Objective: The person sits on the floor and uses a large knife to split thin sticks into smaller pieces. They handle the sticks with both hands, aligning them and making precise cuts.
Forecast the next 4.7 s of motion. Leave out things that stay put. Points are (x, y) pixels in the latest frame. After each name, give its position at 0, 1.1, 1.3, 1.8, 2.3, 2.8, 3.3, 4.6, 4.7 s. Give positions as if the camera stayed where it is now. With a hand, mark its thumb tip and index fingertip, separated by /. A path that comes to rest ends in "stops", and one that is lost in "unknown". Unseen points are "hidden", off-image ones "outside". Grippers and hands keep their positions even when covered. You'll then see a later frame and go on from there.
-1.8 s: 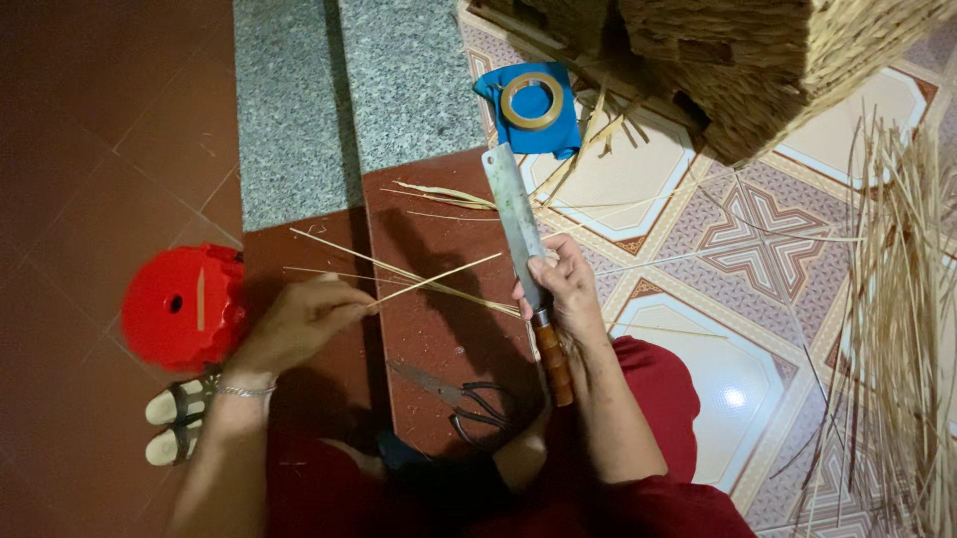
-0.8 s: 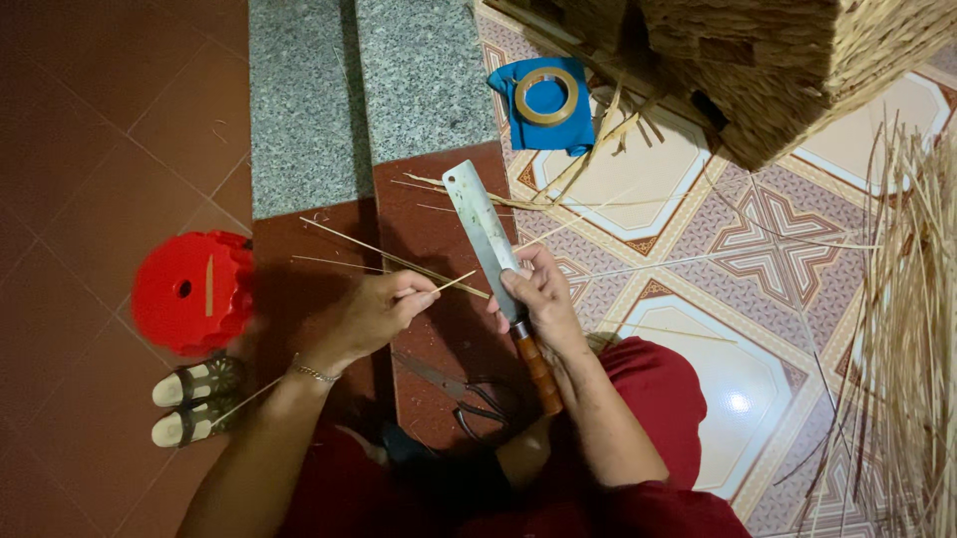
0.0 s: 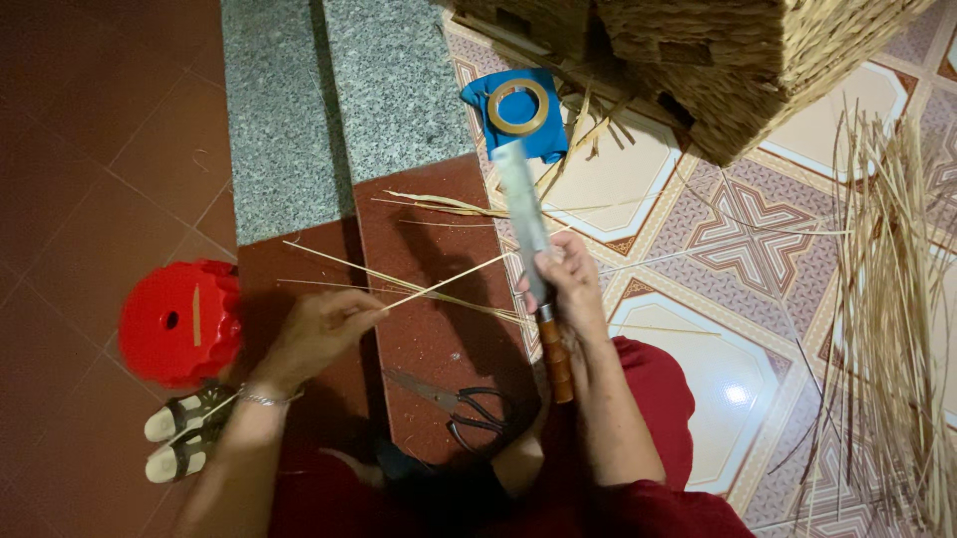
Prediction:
large knife with wooden handle: (535, 273) (453, 311) (465, 305) (465, 304) (463, 290) (467, 289) (568, 248) (713, 257) (709, 248)
thin bamboo stick: (359, 320) (371, 328) (374, 329) (375, 330) (373, 331) (374, 329) (339, 326) (483, 205) (510, 199)
left hand: (380, 317)/(384, 313) (411, 308)/(421, 303) (412, 312)/(421, 313) (413, 315)/(421, 314) (413, 304)/(424, 307) (413, 302)/(423, 302) (387, 297)/(394, 301) (469, 192)/(472, 196) (494, 185)/(501, 192)
right hand: (539, 254)/(544, 244) (456, 298)/(450, 281) (468, 291)/(465, 278) (470, 292)/(465, 279) (461, 292)/(481, 258) (457, 300)/(465, 258) (570, 236)/(557, 229) (739, 242)/(732, 233) (731, 233)/(729, 222)

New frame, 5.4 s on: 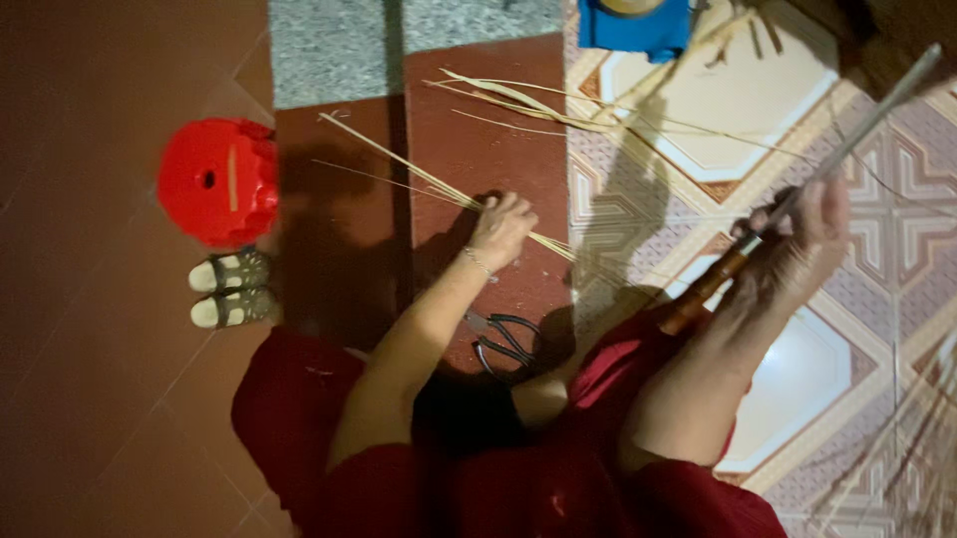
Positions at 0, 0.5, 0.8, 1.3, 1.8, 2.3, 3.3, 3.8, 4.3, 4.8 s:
large knife with wooden handle: (792, 197) (780, 179) (782, 182) (773, 186) (597, 233) (515, 262) (552, 244) (567, 246) (612, 239) (704, 226)
thin bamboo stick: (447, 190) (456, 183) (472, 199) (501, 206) (397, 210) (485, 208) (406, 223) (388, 226) (341, 225) (245, 155)
left hand: (517, 238)/(533, 223) (532, 226)/(553, 219) (546, 226)/(549, 230) (538, 221)/(556, 224) (451, 194)/(457, 192) (438, 222)/(444, 220) (417, 225)/(423, 231) (378, 226)/(387, 230) (332, 225)/(338, 225) (242, 173)/(245, 165)
right hand: (810, 181)/(825, 155) (785, 174)/(785, 155) (788, 174)/(784, 168) (778, 177)/(774, 165) (598, 211)/(602, 206) (504, 236)/(502, 210) (552, 218)/(561, 200) (570, 216)/(581, 202) (618, 206)/(628, 193) (726, 186)/(722, 176)

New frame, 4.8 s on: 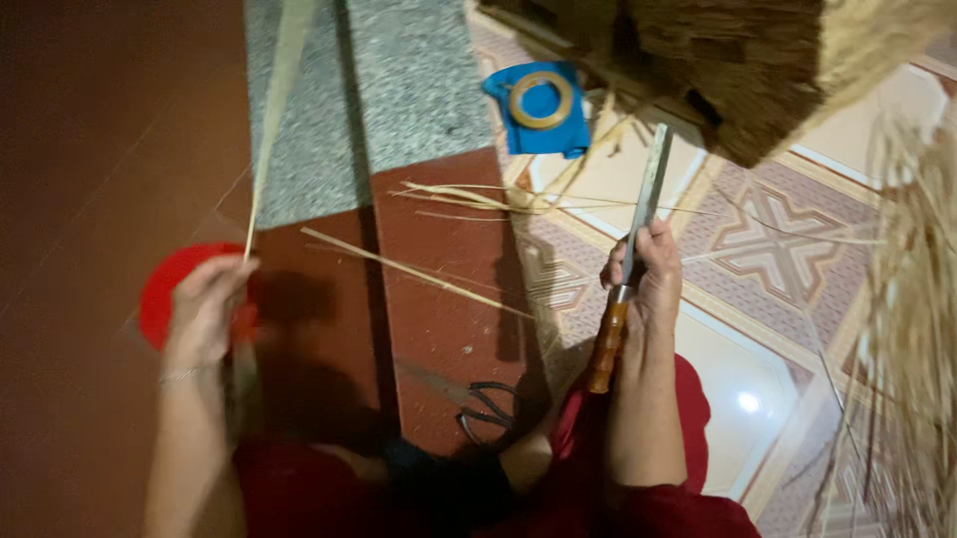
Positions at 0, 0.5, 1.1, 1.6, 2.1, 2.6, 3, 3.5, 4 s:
large knife with wooden handle: (630, 262) (497, 298) (507, 291) (528, 274) (463, 318) (491, 304) (487, 305) (524, 285) (463, 320)
thin bamboo stick: (247, 257) (226, 243) (400, 247) (430, 255) (437, 289) (449, 285) (443, 289) (423, 289) (423, 299)
left hand: (246, 269)/(249, 263) (336, 221)/(351, 223) (425, 264)/(441, 260) (404, 263)/(407, 261) (434, 291)/(443, 284) (429, 296)/(434, 291) (423, 303)/(431, 299) (398, 307)/(405, 303) (433, 300)/(438, 299)
right hand: (637, 229)/(633, 223) (484, 270)/(472, 241) (495, 262)/(490, 232) (519, 252)/(514, 218) (457, 299)/(455, 282) (485, 284)/(486, 269) (483, 286)/(484, 272) (517, 266)/(522, 255) (460, 303)/(463, 288)

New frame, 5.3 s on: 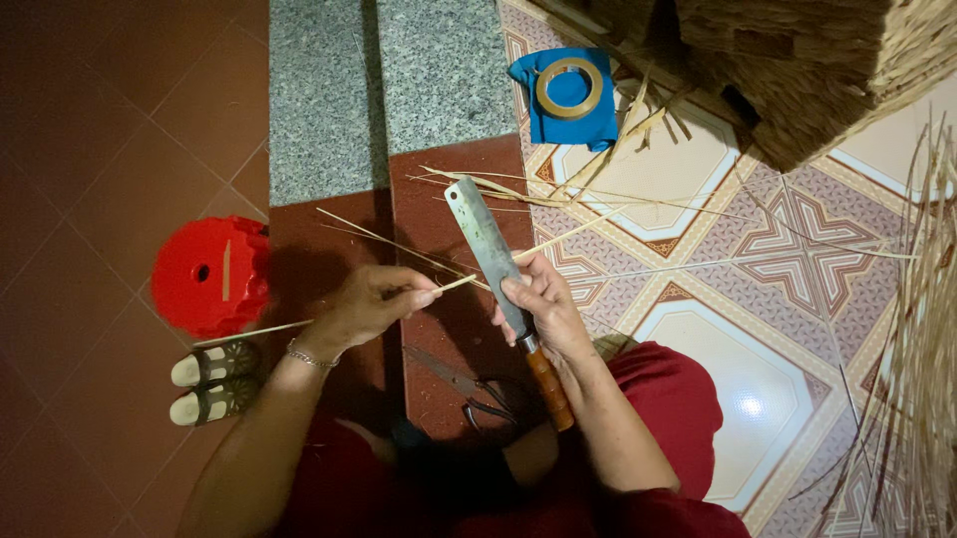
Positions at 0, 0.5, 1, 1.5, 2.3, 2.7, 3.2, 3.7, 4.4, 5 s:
large knife with wooden handle: (510, 303) (543, 290) (613, 266) (469, 321) (616, 257) (487, 313) (511, 300) (555, 282) (495, 309) (524, 296)
thin bamboo stick: (423, 296) (402, 297) (379, 275) (416, 287) (400, 283) (418, 281) (424, 285) (385, 288) (379, 306) (367, 307)
left hand: (429, 298)/(436, 294) (406, 299)/(415, 292) (380, 281)/(387, 273) (421, 292)/(428, 280) (425, 272)/(429, 270) (436, 284)/(437, 282) (428, 287)/(432, 288) (393, 289)/(398, 287) (437, 290)/(443, 287) (427, 292)/(433, 291)
right hand: (509, 279)/(506, 268) (542, 263)/(540, 257) (609, 234)/(608, 228) (463, 318)/(476, 239) (614, 231)/(640, 193) (476, 291)/(470, 257) (506, 276)/(503, 255) (552, 257)/(554, 241) (488, 289)/(487, 271) (524, 266)/(526, 254)

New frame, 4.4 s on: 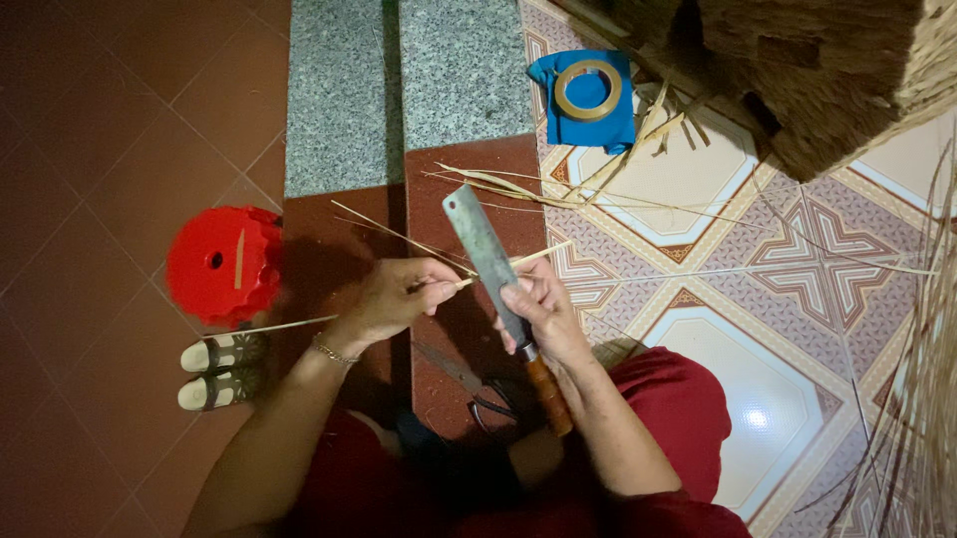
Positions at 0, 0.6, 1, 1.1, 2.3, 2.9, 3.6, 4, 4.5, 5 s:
large knife with wooden handle: (508, 311) (538, 299) (591, 282) (581, 289) (507, 303) (511, 296) (514, 303) stops
thin bamboo stick: (393, 303) (382, 304) (328, 286) (326, 287) (344, 292) (343, 281) (333, 288) (325, 290) stops
left hand: (451, 290)/(457, 287) (442, 291)/(447, 290) (419, 265)/(421, 263) (418, 262)/(419, 261) (458, 267)/(458, 265) (460, 267)/(456, 266) (466, 271)/(465, 271) stops
right hand: (503, 291)/(502, 273) (540, 270)/(542, 257) (609, 235)/(582, 228) (598, 236)/(570, 225) (522, 275)/(488, 266) (524, 275)/(484, 261) (539, 282)/(484, 289) (539, 285)/(485, 282) (540, 281)/(483, 303) (537, 279)/(480, 282)

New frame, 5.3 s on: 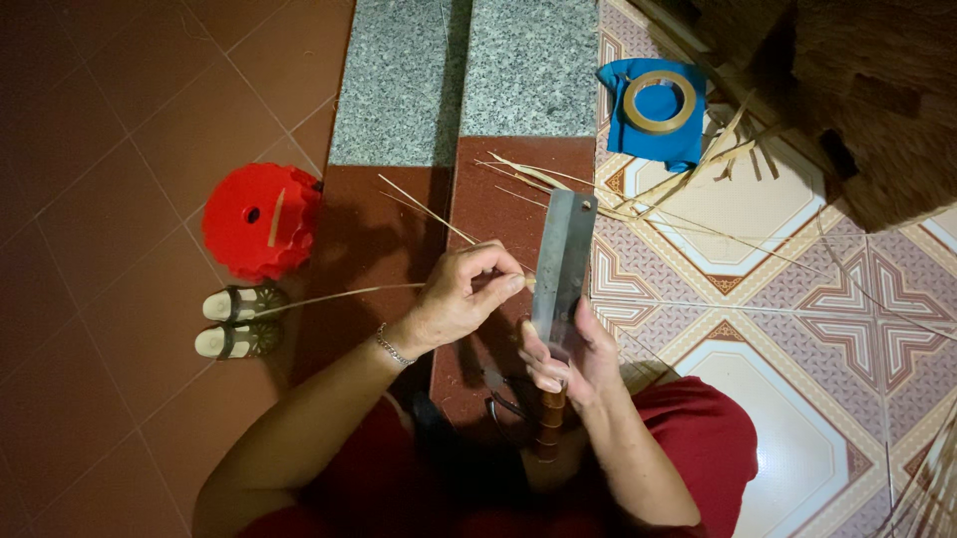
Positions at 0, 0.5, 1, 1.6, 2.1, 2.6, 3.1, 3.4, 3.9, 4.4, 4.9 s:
thin bamboo stick: (374, 288) (377, 294) (388, 320) (384, 289) (382, 286) (363, 307) (353, 287) (348, 300) (360, 303) (348, 303) (368, 296)
right hand: (591, 297)/(529, 288) (594, 299)/(531, 300) (600, 305)/(533, 299) (591, 304)/(535, 346) (587, 302)/(527, 331) (597, 294)/(531, 332) (586, 289)/(523, 287) (582, 289)/(520, 296) (582, 288)/(525, 292) (575, 291)/(524, 302) (600, 289)/(536, 292)

